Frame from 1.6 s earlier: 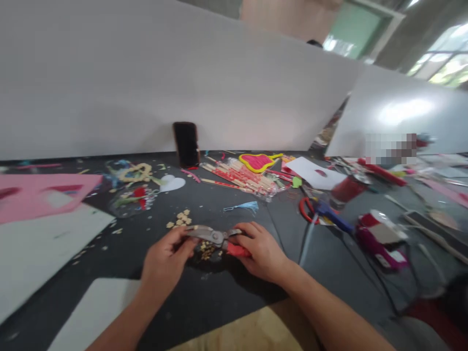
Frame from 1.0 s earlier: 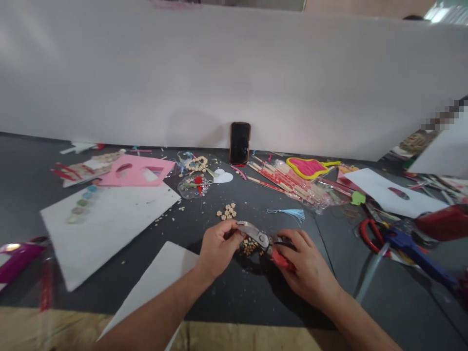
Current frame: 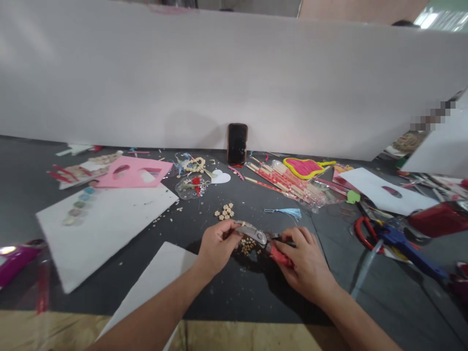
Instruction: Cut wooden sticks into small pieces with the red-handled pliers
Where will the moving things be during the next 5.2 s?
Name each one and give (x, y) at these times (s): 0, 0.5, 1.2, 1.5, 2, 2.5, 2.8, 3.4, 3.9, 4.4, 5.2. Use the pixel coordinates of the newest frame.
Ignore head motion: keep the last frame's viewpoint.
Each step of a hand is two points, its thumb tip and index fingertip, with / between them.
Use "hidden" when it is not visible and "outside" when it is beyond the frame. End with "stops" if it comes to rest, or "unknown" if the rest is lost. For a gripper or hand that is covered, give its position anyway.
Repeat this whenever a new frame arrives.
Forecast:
red-handled pliers: (267, 244) (266, 244) (266, 246) (267, 247) (269, 248) (267, 246) (268, 249) (265, 246) (283, 262) (280, 258) (278, 256)
short wooden stick: (240, 225) (240, 224) (239, 226) (239, 227) (240, 228) (239, 227) (240, 227) (239, 225) (254, 248) (255, 243) hidden
left hand: (241, 231)/(245, 234) (242, 231)/(245, 236) (243, 231)/(247, 234) (243, 233)/(247, 234) (244, 233)/(249, 238) (242, 232)/(247, 237) (243, 233)/(249, 236) (242, 232)/(246, 233) (257, 248)/(260, 253) (255, 245)/(261, 251) (254, 246)/(262, 249)
right hand: (279, 254)/(269, 244) (278, 253)/(274, 235) (275, 258)/(268, 230) (276, 258)/(269, 233) (281, 259)/(272, 241) (279, 257)/(270, 232) (280, 261)/(270, 241) (272, 257)/(268, 232) (292, 232)/(286, 217) (244, 209)/(235, 204) (237, 212)/(235, 211)

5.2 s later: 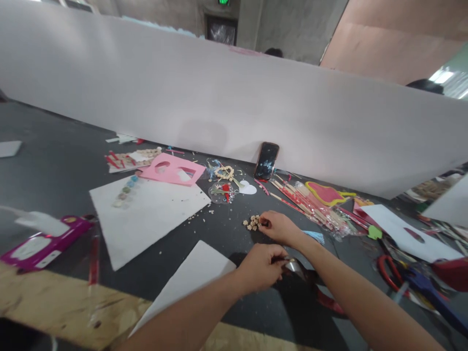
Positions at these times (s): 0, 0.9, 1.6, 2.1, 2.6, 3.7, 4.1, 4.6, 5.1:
red-handled pliers: (309, 278) (309, 279) (313, 287) (312, 286) (306, 278) (300, 267) stops
short wooden stick: hidden hidden (282, 263) (282, 262) (283, 261) (276, 244) stops
small round wooden piece: (260, 225) (257, 227) (399, 269) hidden hidden hidden hidden hidden hidden
left hand: (286, 263)/(291, 268) (285, 266)/(292, 271) (287, 268)/(287, 274) (287, 269)/(286, 274) (286, 266)/(287, 270) (284, 248)/(283, 254) (285, 249)/(285, 256) (286, 247)/(282, 255) (284, 248)/(279, 253)
right hand: (263, 227)/(262, 226) (262, 230)/(257, 227) (406, 275)/(403, 273) outside (321, 294)/(312, 261) (302, 283)/(295, 254) stops

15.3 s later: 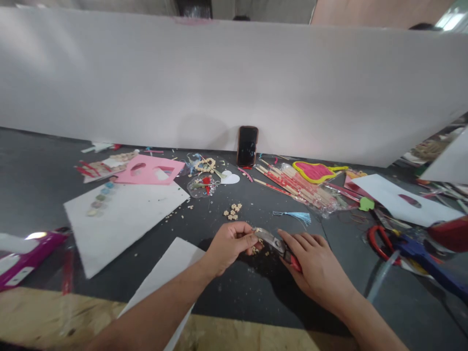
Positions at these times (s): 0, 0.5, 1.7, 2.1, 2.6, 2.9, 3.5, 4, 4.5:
right hand: (287, 257)/(277, 234) (291, 260)/(280, 242) (288, 256)/(278, 238) (290, 260)/(278, 238) (290, 259)/(279, 242) (289, 256)/(277, 235) (291, 260)/(280, 243) (288, 260)/(276, 238) (295, 265)/(279, 247)

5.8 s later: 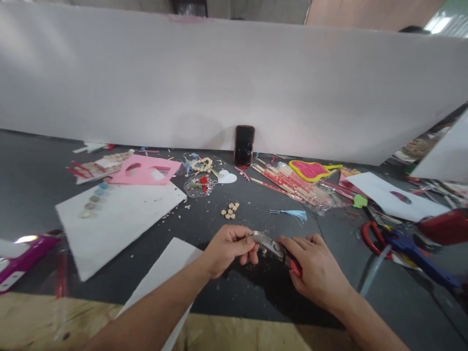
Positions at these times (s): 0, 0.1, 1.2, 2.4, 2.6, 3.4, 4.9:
left hand: (259, 239)/(256, 252) (259, 237)/(257, 250) (255, 231)/(257, 238) (255, 235)/(254, 246) (257, 237)/(255, 250) (256, 234)/(258, 242) (256, 234)/(260, 242)
right hand: (295, 263)/(277, 244) (294, 262)/(277, 243) (287, 259)/(275, 244) (284, 257)/(272, 233) (288, 257)/(272, 232) (287, 260)/(273, 243) (284, 261)/(272, 242)

